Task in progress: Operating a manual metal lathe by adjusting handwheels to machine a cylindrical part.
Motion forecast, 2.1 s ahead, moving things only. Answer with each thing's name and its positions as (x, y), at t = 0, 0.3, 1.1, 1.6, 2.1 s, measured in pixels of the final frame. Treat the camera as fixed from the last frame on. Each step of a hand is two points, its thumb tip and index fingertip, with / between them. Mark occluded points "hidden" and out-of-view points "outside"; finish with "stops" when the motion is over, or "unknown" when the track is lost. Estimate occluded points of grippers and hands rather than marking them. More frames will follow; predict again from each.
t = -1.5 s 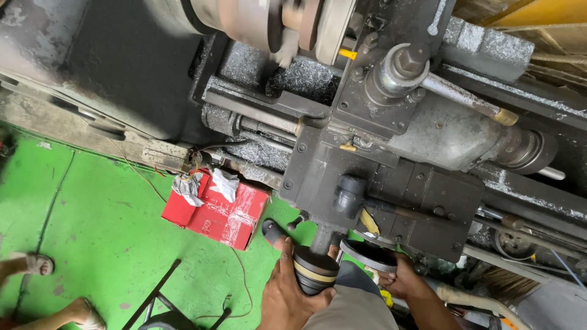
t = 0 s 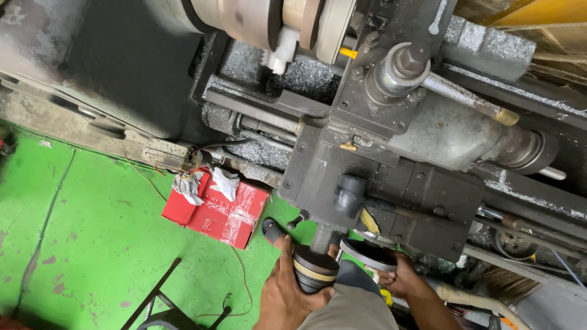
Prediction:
black cross-slide handwheel with brass ring: (316, 270) (315, 271) (312, 275) (313, 273) (321, 282)
left hand: (330, 290)/(286, 237) (331, 291)/(287, 238) (281, 271)/(328, 261) (303, 288)/(295, 249) outside/(382, 289)

